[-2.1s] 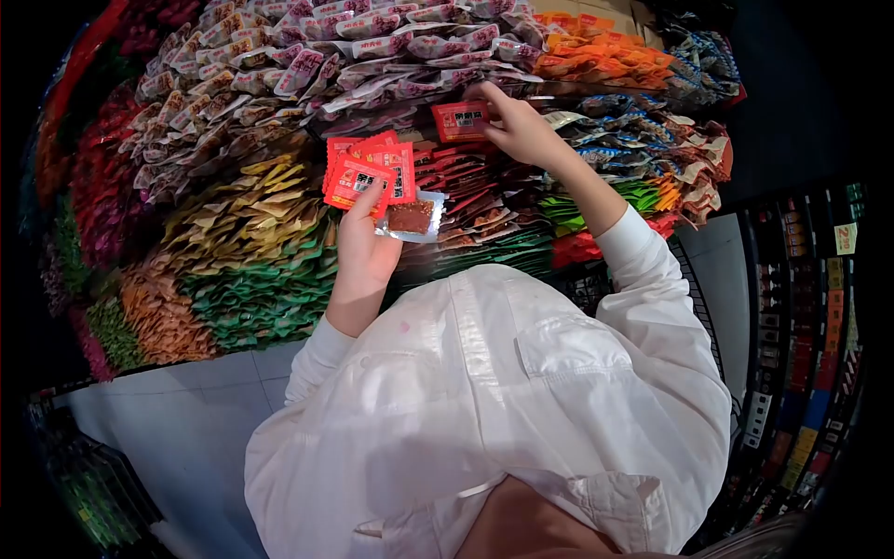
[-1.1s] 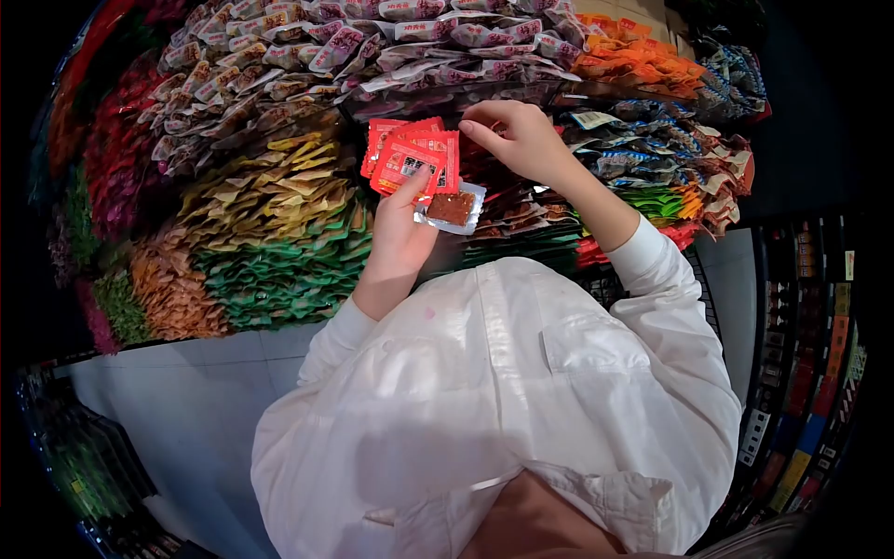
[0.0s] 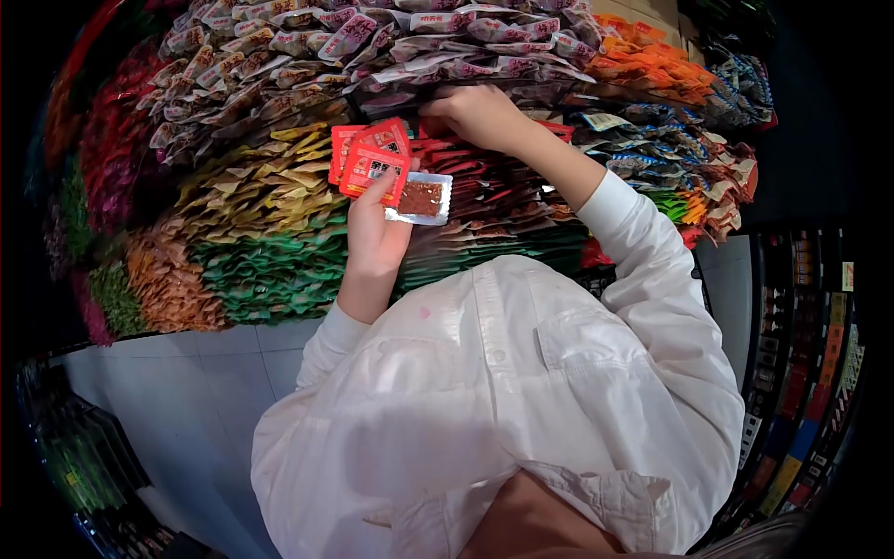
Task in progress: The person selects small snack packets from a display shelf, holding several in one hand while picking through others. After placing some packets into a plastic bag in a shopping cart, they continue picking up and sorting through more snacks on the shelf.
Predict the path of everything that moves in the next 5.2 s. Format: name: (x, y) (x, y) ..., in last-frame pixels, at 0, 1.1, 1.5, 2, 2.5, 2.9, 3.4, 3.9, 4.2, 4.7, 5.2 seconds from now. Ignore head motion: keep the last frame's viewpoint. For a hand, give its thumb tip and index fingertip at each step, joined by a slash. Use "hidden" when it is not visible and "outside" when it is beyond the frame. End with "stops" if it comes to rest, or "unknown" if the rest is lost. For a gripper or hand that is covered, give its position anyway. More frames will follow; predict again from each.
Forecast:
small red snack packet: (374, 173) (400, 173) (397, 155) (390, 116) (388, 140) hidden hidden hidden hidden hidden hidden
small red snack packet: (386, 138) (396, 144) (374, 147) (325, 153) (325, 155) (350, 140) (400, 100) (388, 136) hidden hidden hidden
small red snack packet: (344, 144) (365, 149) (358, 147) (288, 156) (288, 156) (316, 141) (335, 136) (333, 143) (373, 145) (430, 103) hidden
small red snack packet: hidden hidden hidden hidden hidden hidden (308, 168) (304, 176) (320, 162) (345, 153) (365, 146)
small red snack packet: hidden hidden (369, 190) (309, 190) (307, 192) (333, 176) (357, 182) (352, 189) (361, 189) (378, 180) (392, 180)
small red snack packet with clear silver back: (420, 198) (433, 214) (426, 214) (370, 207) (370, 207) (394, 194) (405, 231) (396, 243) (400, 244) (412, 231) (423, 236)
left hand: (387, 169)/(394, 153) (404, 180)/(404, 159) (382, 174)/(398, 160) (311, 179)/(331, 162) (310, 180)/(332, 164) (338, 162)/(353, 145) (339, 159)/(354, 143) (332, 167)/(350, 149) (343, 166)/(358, 152) (360, 158)/(379, 142) (371, 156)/(394, 141)
right hand: (443, 118)/(426, 109) (400, 159)/(395, 127) (400, 150)/(392, 133) (406, 111)/(393, 95) (396, 135)/(395, 125) (383, 125)/(375, 121) (427, 97)/(424, 88) (393, 133)/(380, 124) (399, 127)/(389, 121) (454, 100)/(438, 83) (438, 120)/(431, 114)

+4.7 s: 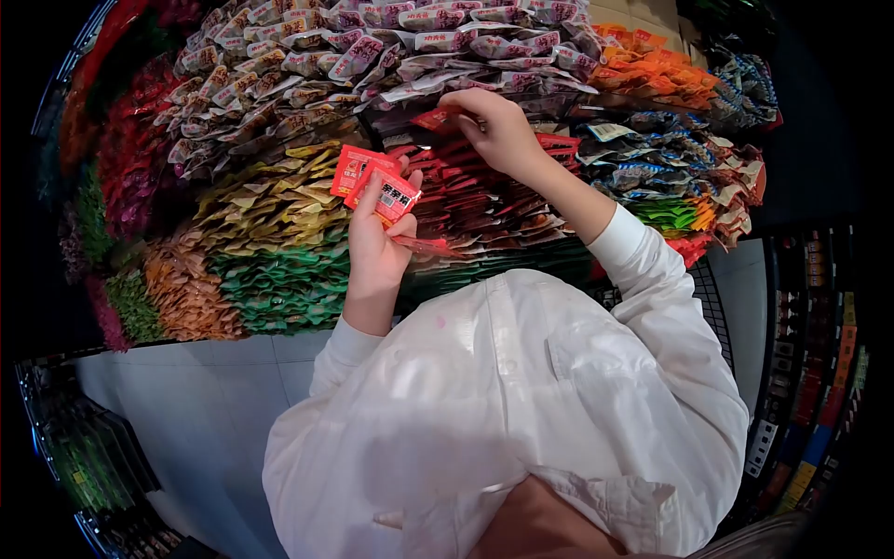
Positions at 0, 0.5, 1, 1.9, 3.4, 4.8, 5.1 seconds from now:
small red snack packet: (358, 170) (376, 163) (458, 111) (492, 135) hidden hidden hidden
small red snack packet: (390, 196) (403, 195) (442, 187) (429, 174) (540, 168) hidden hidden
small red snack packet with clear silver back: (423, 245) (434, 249) (464, 252) (461, 228) (499, 183) (492, 184) (488, 131)
left hand: (372, 175)/(390, 159) (383, 173)/(404, 158) (436, 169)/(447, 155) (416, 157)/(430, 150) (524, 182)/(519, 166) (496, 193)/(489, 175) (460, 153)/(445, 123)
right hand: (460, 117)/(445, 101) (447, 136)/(440, 130) (483, 104)/(477, 92) (504, 130)/(494, 124) (549, 169)/(539, 141) (519, 172)/(507, 151) (500, 134)/(496, 120)

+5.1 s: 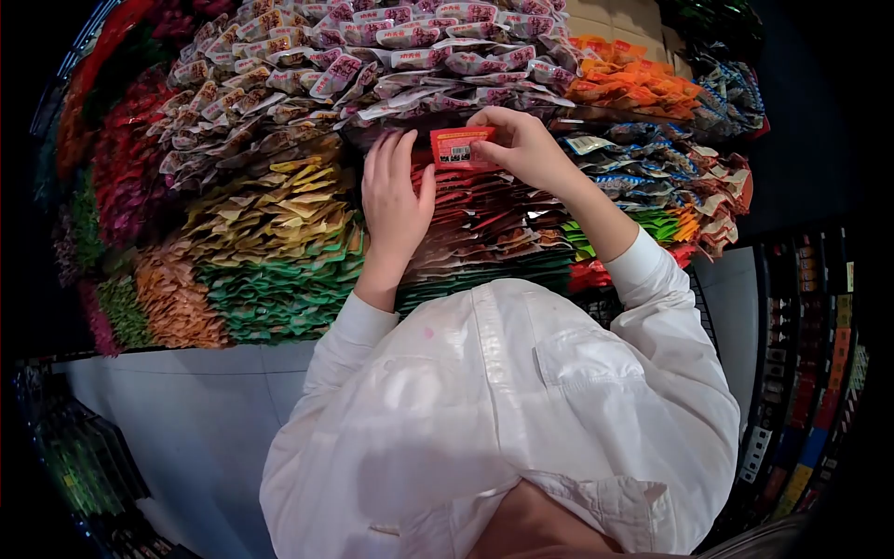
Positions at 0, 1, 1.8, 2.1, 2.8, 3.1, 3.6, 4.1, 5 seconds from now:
small red snack packet with clear silver back: (462, 147) (414, 158) hidden hidden hidden hidden hidden hidden hidden
clear plastic bag of snacks: hidden hidden hidden (686, 357) (673, 317) (657, 315) (662, 317) (665, 315) (657, 318)
left hand: (434, 169)/(420, 140) (416, 195)/(415, 166) (424, 192)/(418, 154) (444, 193)/(436, 150) (660, 333)/(663, 320) (648, 334)/(648, 323) (652, 331)/(660, 325) stops
right hand: (475, 150)/(471, 136) (426, 157)/(410, 151) (441, 173)/(428, 146) (479, 214)/(476, 183) (660, 327)/(657, 317) (657, 308)/(655, 310) (653, 301)/(655, 310) (650, 297)/(654, 295) (629, 305)/(635, 300)

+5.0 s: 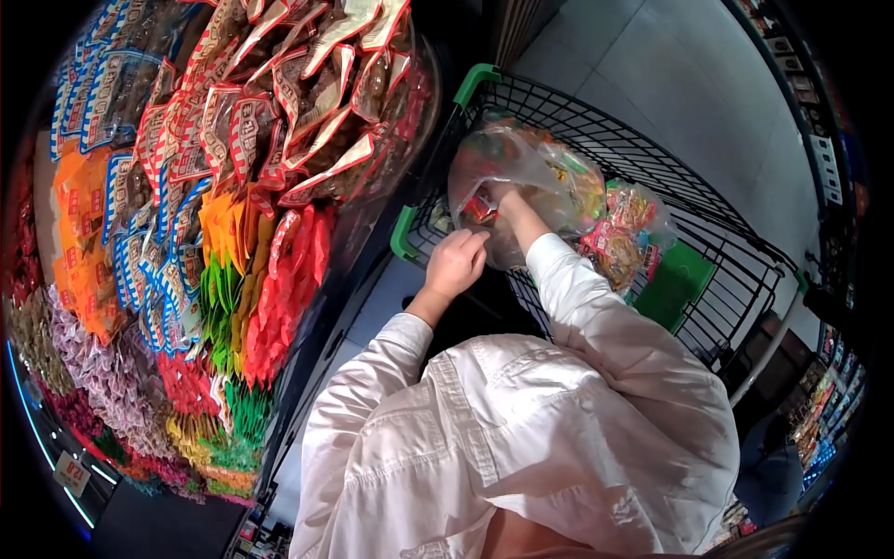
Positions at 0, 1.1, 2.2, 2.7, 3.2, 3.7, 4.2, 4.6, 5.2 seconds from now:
clear plastic bag of snacks: (506, 189) (456, 303) stops
red-edged clear packet of brown snack: hidden (405, 365) (266, 449) (265, 456) (259, 408) (304, 351) (304, 279) (223, 327) (262, 303)
red and white snack packet: hidden (335, 334) (300, 463) (296, 466) (293, 466) (305, 428) (287, 380) (322, 376) (354, 308)
small red snack packet: hidden hidden (313, 475) (319, 475) (311, 479) (319, 444) hidden hidden hidden
green snack packet: hidden (335, 287) (260, 463) (256, 462) (263, 458) (279, 420) (293, 380) (331, 379) (365, 311)
yellow and red snack packets: hidden hidden hidden hidden (323, 476) (301, 431) (281, 379) (314, 374) (352, 311)
left hand: (482, 250)/(486, 238) (322, 408)/(369, 323) (273, 469)/(267, 447) (284, 471)/(271, 447) (284, 472)/(254, 447) (304, 432)/(271, 404) (301, 389)/(270, 374) (328, 382)/(300, 370) (358, 331)/(337, 303)
right hand: (478, 179)/(487, 161) (415, 364)/(397, 288) (263, 454)/(254, 436) (265, 462)/(258, 445) (263, 413)/(249, 386) (305, 349)/(300, 326) (332, 298)/(324, 252) (234, 331)/(198, 314) (264, 291)/(240, 296)

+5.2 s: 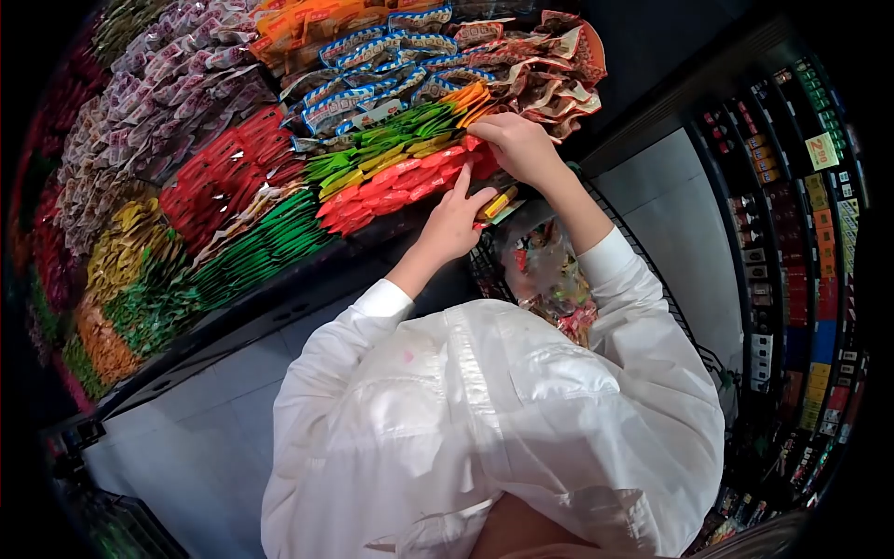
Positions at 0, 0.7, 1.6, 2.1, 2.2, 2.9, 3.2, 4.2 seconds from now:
red and white snack packet: (497, 204) (432, 237) (364, 233) (366, 238) (363, 234) (354, 234) (352, 242) (413, 86)
small red snack packet: hidden (417, 270) (364, 271) (366, 276) (363, 273) (357, 276) (356, 282) (354, 267)
green snack packet: (504, 210) (415, 199) (333, 207) (334, 212) (330, 210) (311, 214) (314, 220) (327, 240)
yellow and red snack packets: (493, 205) hidden (390, 263) (392, 269) (391, 265) (388, 263) (386, 271) (387, 250)
left hand: (474, 227)/(493, 192) (430, 235)/(430, 204) (347, 230)/(355, 205) (346, 234)/(353, 216) (342, 232)/(351, 211) (330, 233)/(342, 209) (323, 245)/(336, 219) (324, 250)/(336, 231)
right hand: (493, 141)/(473, 129) (482, 165)/(479, 138) (464, 165)/(464, 146) (467, 171)/(467, 148) (466, 183)/(465, 152) (432, 187)/(431, 177) (372, 232)/(370, 219) (438, 86)/(417, 77)

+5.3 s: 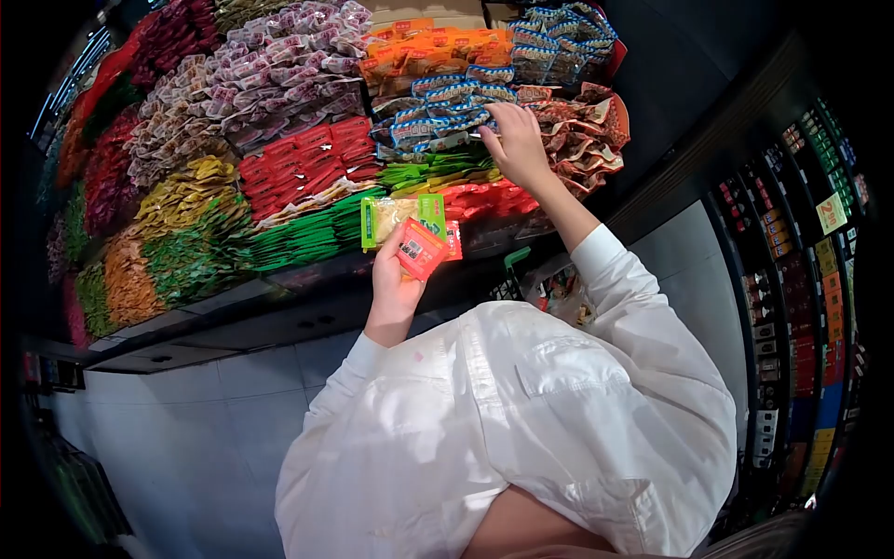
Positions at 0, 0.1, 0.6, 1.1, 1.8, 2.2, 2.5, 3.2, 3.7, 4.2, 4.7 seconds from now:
small red snack packet: (419, 247) (411, 249) (408, 252) (456, 224) (365, 227) (337, 177) (327, 100) (346, 120) hidden hidden hidden
green snack packet: (401, 218) (392, 220) (383, 228) (408, 243) (303, 274) (280, 260) (253, 216) (248, 187) (236, 193) (243, 201) (346, 173)
yellow and red snack packets: (451, 242) (444, 241) (399, 281) (423, 274) (324, 301) (298, 286) (268, 240) (255, 214) (241, 220) (251, 233) (286, 204)
left hand: (398, 221)/(411, 209) (390, 225)/(403, 214) (378, 232)/(393, 214) (396, 243)/(408, 228) (290, 280)/(299, 259) (267, 265)/(275, 249) (240, 222)/(248, 208) (235, 191)/(248, 179) (224, 195)/(237, 183) (226, 208)/(244, 194) (272, 194)/(284, 183)
right hand: (481, 128)/(488, 107) (486, 135)/(483, 119) (403, 254)/(418, 201) (461, 219)/(453, 210) (367, 223)/(372, 201) (343, 163)/(346, 159) (337, 90)/(333, 81) (353, 111)/(347, 109) (306, 123)/(309, 116) (244, 189)/(259, 179) (361, 163)/(360, 152)

